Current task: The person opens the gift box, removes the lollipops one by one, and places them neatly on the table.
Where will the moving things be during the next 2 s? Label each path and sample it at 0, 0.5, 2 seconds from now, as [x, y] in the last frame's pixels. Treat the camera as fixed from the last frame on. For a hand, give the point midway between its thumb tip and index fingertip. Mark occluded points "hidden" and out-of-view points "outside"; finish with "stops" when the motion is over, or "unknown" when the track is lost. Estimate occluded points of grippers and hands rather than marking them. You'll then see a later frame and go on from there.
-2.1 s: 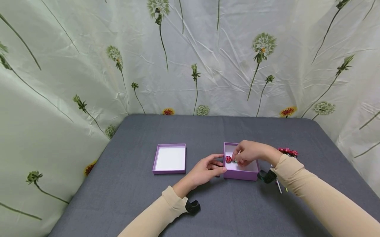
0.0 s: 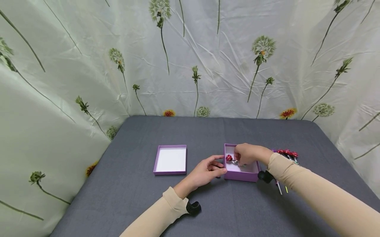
red lollipop: [230, 159] [232, 154] [286, 151]
right hand: [238, 165] [240, 161] [289, 160]

